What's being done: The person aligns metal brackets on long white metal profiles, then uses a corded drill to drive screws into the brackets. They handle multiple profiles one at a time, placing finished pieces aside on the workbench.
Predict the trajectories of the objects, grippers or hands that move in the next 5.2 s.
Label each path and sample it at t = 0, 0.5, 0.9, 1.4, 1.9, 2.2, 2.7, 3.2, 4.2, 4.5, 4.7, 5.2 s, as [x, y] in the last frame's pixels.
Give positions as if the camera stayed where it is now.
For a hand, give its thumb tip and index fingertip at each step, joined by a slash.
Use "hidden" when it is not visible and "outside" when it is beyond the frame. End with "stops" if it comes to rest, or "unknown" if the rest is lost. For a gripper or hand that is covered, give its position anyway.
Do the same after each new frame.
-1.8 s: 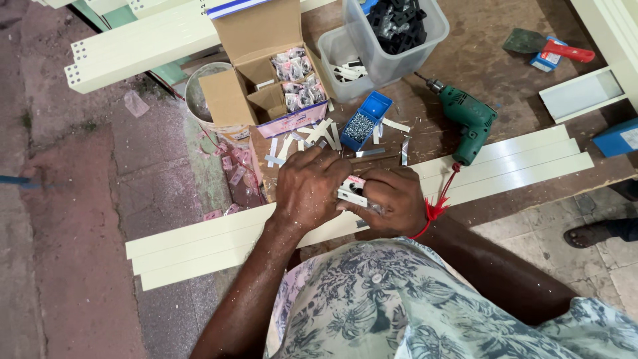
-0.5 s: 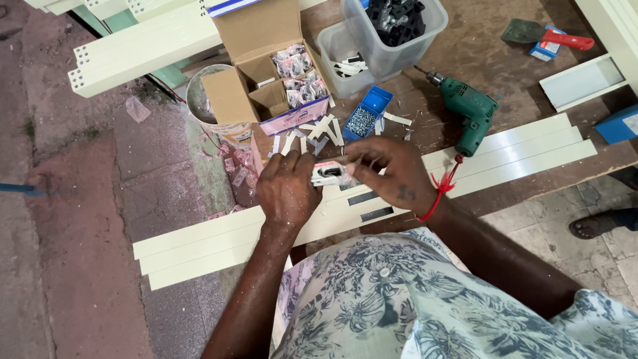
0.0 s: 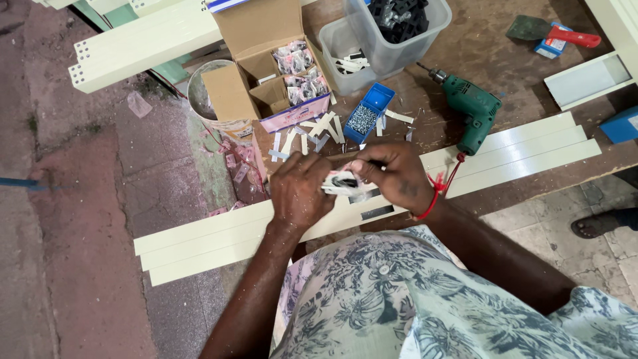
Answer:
clear plastic latch packet: [344, 182] [336, 163] [346, 163] [349, 156] [348, 170] [341, 163] [330, 181] [302, 200] [305, 206] [308, 205] [322, 208] [308, 212]
white sliding window latch: hidden hidden hidden hidden hidden hidden [352, 157] [357, 178] [362, 198] stops
white sliding window latch: hidden hidden hidden hidden hidden hidden [327, 180] [298, 203] [301, 207] [304, 207] [320, 207] [372, 187]
black plastic latch piece: hidden hidden hidden [360, 164] [375, 150] [411, 5] hidden hidden hidden hidden hidden hidden
left hand: [334, 180]/[325, 171] [342, 174]/[334, 149] [345, 171]/[338, 150] [363, 176]/[353, 135] [362, 178]/[355, 161] [359, 167]/[348, 147] [345, 183]/[333, 170] [320, 199]/[310, 193] [323, 205]/[312, 198] [325, 205]/[314, 199] [334, 209]/[325, 200] [325, 216]/[316, 207]
right hand: [354, 168]/[350, 170] [361, 181]/[355, 149] [351, 181]/[349, 172] [363, 171]/[361, 163] [390, 149]/[391, 147] [410, 2]/outside [368, 149]/[370, 143] [373, 177]/[371, 171] [374, 195]/[374, 195] [372, 203]/[370, 197] [357, 202]/[354, 193] [393, 192]/[389, 185]

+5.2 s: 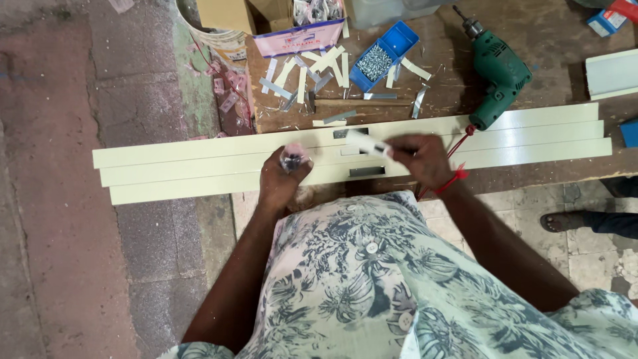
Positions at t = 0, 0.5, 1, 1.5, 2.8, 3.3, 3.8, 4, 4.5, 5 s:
clear plastic latch packet: [293, 158] [293, 160] [327, 158] [341, 137] outside hidden hidden hidden hidden hidden
clear plastic latch packet: hidden hidden hidden hidden hidden [300, 22] [286, 75] [305, 94] [330, 132] [324, 107]
white sliding window latch: [368, 144] [363, 175] hidden hidden [366, 172] stops
left hand: [311, 165]/[303, 153] [306, 166]/[300, 155] [331, 172]/[319, 148] [333, 153]/[342, 117] [207, 47]/[178, 31] [182, 129]/[169, 117] [294, 107]/[276, 49] [325, 110]/[312, 84] [320, 134]/[313, 108] [318, 98]/[299, 90]
right hand: [389, 154]/[386, 145] [376, 171]/[376, 169] [352, 166]/[348, 155] [362, 125]/[351, 127] [368, 19]/[368, 11] [314, 35]/[302, 26] [310, 57]/[312, 46] [320, 92]/[321, 80] [323, 150]/[334, 117] [313, 125]/[342, 122]

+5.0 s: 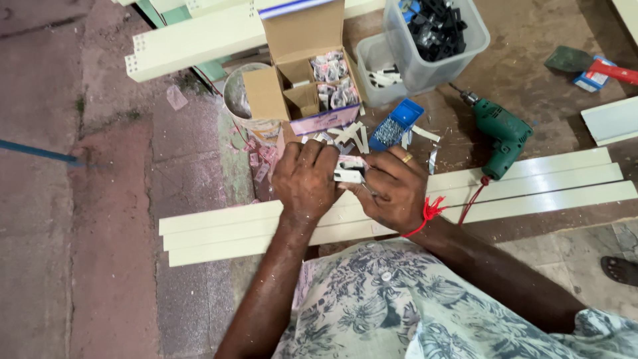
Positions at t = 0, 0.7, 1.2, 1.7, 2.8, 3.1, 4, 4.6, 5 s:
clear plastic latch packet: [350, 171] [345, 155] [340, 159] [346, 166] [343, 178] [350, 187] [352, 193] [351, 202] [335, 203]
white sliding window latch: hidden hidden hidden hidden hidden hidden [363, 183] [366, 190] [349, 185]
white sliding window latch: hidden hidden hidden hidden hidden hidden [349, 195] [351, 199] [335, 200]
left hand: [345, 164]/[330, 159] [331, 162]/[324, 139] [340, 170]/[327, 149] [359, 177]/[349, 157] [352, 188]/[341, 164] [354, 199]/[351, 167] [368, 197]/[353, 182] [360, 206]/[349, 185] [347, 203]/[333, 187]
right hand: [343, 185]/[365, 181] [368, 140]/[360, 145] [352, 171]/[353, 145] [367, 163]/[368, 154] [357, 162]/[355, 160] [363, 171]/[360, 171] [377, 186]/[374, 168] [373, 177]/[373, 177] [381, 180]/[377, 175]

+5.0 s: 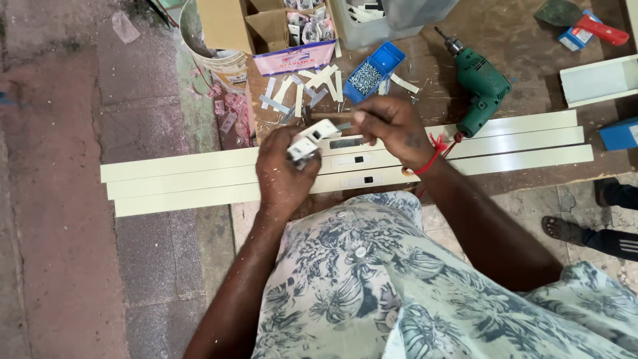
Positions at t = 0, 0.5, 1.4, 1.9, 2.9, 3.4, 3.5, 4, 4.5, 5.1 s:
clear plastic latch packet: [301, 153] [271, 176] [257, 176] [251, 178] [262, 174] [298, 169] [292, 170] [272, 168] [307, 150] [313, 139]
white sliding window latch: [318, 133] [281, 156] [322, 86] [351, 143] stops
white sliding window latch: [302, 149] [270, 173] [256, 174] [247, 176] [258, 172] [300, 164] [309, 153] [342, 82] hidden hidden
left hand: [314, 153]/[300, 134] [290, 174]/[275, 161] [270, 184]/[262, 161] [268, 185]/[258, 165] [277, 182]/[269, 163] [301, 181]/[297, 157] [299, 177]/[292, 151] [285, 175]/[276, 157] [319, 161]/[293, 117] [306, 146]/[299, 114]
right hand: [353, 130]/[349, 124] [376, 161]/[377, 159] [351, 93]/[352, 86] [372, 140]/[365, 133] [358, 149]/[357, 146] [310, 163]/[305, 153] [327, 145]/[323, 134] [365, 92]/[360, 85] [314, 145]/[306, 132] [339, 115]/[319, 120]

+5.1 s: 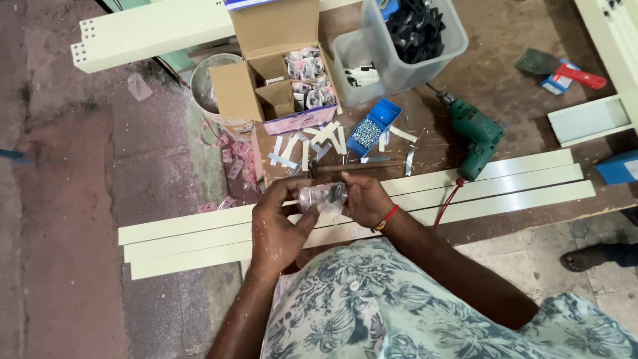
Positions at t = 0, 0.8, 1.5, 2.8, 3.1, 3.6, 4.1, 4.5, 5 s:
clear plastic latch packet: [322, 196] [271, 197] [219, 175] hidden hidden hidden hidden hidden hidden
handful of small screws: hidden hidden hidden hidden hidden hidden [345, 152] [318, 185] [318, 182]
left hand: [317, 207]/[309, 179] [261, 209]/[246, 196] [210, 190]/[193, 185] [233, 226]/[227, 212] [234, 230]/[230, 219] [237, 224]/[234, 216] [280, 189]/[293, 182] [280, 169]/[314, 169] [282, 170]/[322, 170]
right hand: [344, 170]/[325, 174] [402, 102]/[395, 113] [453, 108]/[454, 100] [368, 141]/[362, 135] [366, 143]/[361, 135] [368, 137]/[361, 133] [348, 155]/[344, 148] [329, 174]/[323, 168] [327, 175]/[317, 171]

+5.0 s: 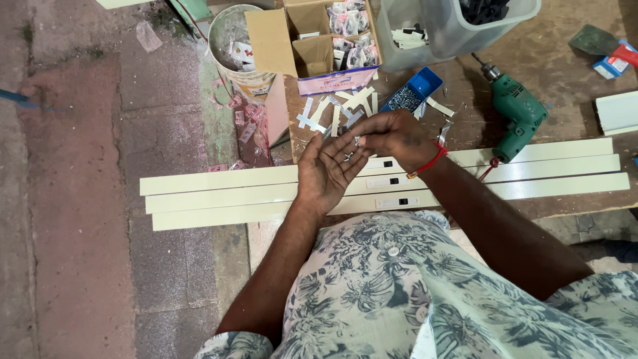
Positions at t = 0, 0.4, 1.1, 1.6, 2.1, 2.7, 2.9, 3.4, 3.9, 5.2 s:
handful of small screws: [352, 149] [353, 149] [354, 153] [353, 152] [350, 155] [335, 162] [328, 162] hidden hidden hidden
green corded drill: [518, 106] [518, 106] [518, 106] [518, 106] [518, 106] [518, 106] [518, 106] [517, 105] [586, 168] [472, 200]
left hand: [316, 133]/[356, 136] [318, 135]/[355, 139] [317, 134]/[354, 137] [343, 158]/[352, 139] [342, 165]/[353, 141] [337, 167]/[340, 148] [331, 165]/[332, 150] [302, 169]/[304, 176] [315, 164]/[315, 170] [357, 148]/[354, 147]
right hand: [363, 142]/[353, 137] [371, 142]/[358, 138] [369, 143]/[362, 138] [369, 146]/[363, 140] [366, 150]/[357, 145] [408, 102]/[402, 96] [436, 94]/[435, 82] [496, 132]/[539, 124] [592, 195]/[563, 159] [465, 229]/[484, 181]

